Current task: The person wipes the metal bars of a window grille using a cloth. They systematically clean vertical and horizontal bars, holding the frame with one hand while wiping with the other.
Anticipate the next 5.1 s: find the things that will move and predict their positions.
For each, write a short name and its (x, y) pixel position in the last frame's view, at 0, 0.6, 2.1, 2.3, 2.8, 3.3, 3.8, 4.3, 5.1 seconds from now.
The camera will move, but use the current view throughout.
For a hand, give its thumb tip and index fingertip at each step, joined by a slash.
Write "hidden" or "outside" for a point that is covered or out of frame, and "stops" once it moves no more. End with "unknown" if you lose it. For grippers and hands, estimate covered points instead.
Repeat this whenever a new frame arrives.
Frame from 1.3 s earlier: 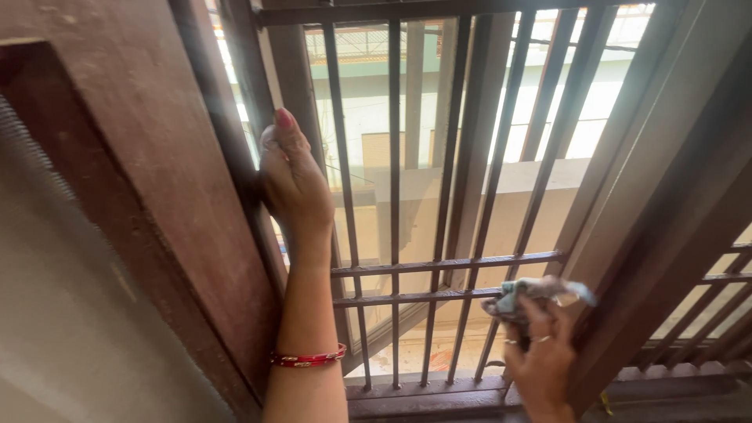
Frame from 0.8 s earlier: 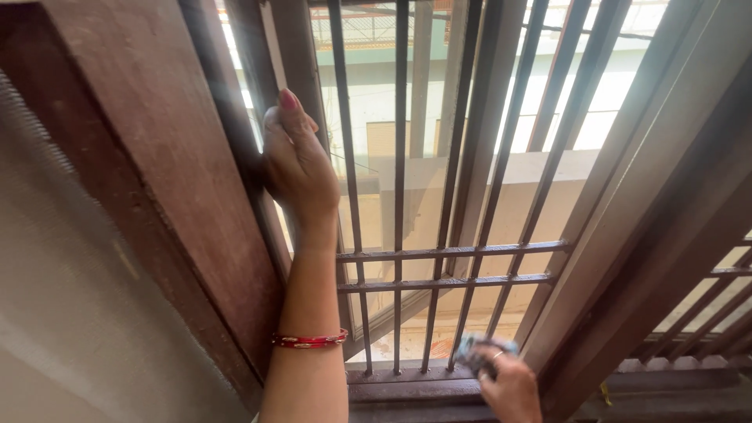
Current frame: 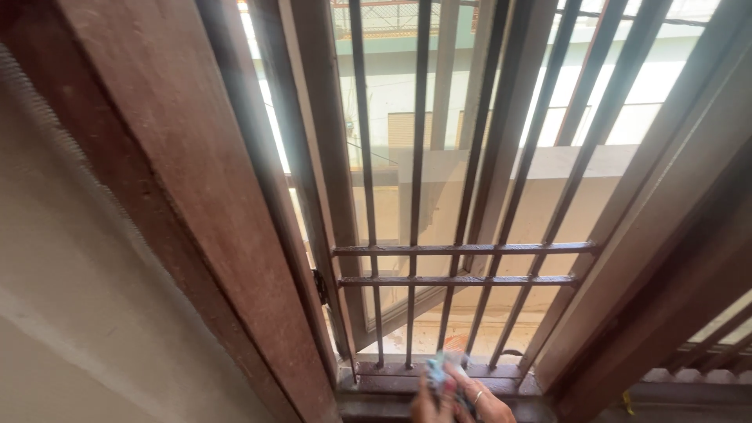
blue patterned cloth: (443, 371) (338, 281) (371, 369) (381, 325) (385, 301) (384, 368) (370, 326) (381, 342) (424, 337)
left hand: (452, 377)/(429, 355) (345, 291)/(315, 265) (378, 389)/(353, 370) (386, 343)/(356, 323) (388, 315)/(379, 297) (389, 377)/(370, 368) (387, 325)/(360, 298) (384, 340)/(379, 320) (417, 335)/(412, 319)
right hand: (458, 393)/(454, 367) (579, 326)/(611, 298) (586, 273)/(554, 278) (585, 275)/(553, 277) (586, 275)/(554, 279) (587, 280)/(556, 280) (585, 281)/(555, 282) stops

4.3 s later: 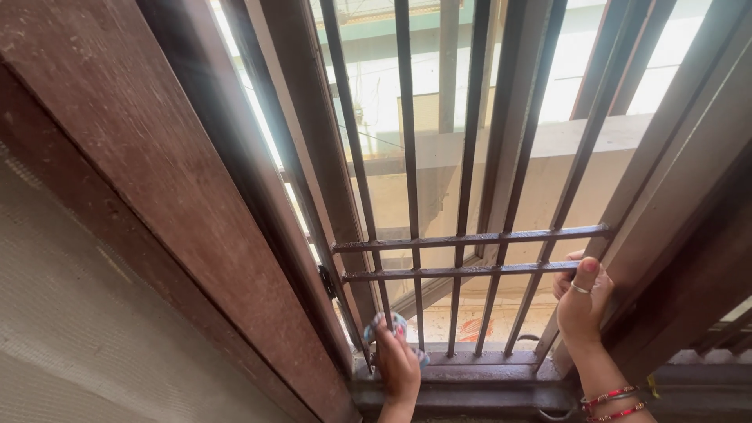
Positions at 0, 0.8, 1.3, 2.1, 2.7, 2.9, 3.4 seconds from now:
blue patterned cloth: (392, 334) (436, 327) (432, 323) (474, 350) (500, 327) (492, 362) (542, 294)
left hand: (395, 331)/(390, 311) (428, 325)/(423, 309) (442, 337)/(436, 316) (477, 359)/(463, 345) (494, 324)/(487, 310) (482, 365)/(472, 337) (544, 302)/(524, 276)

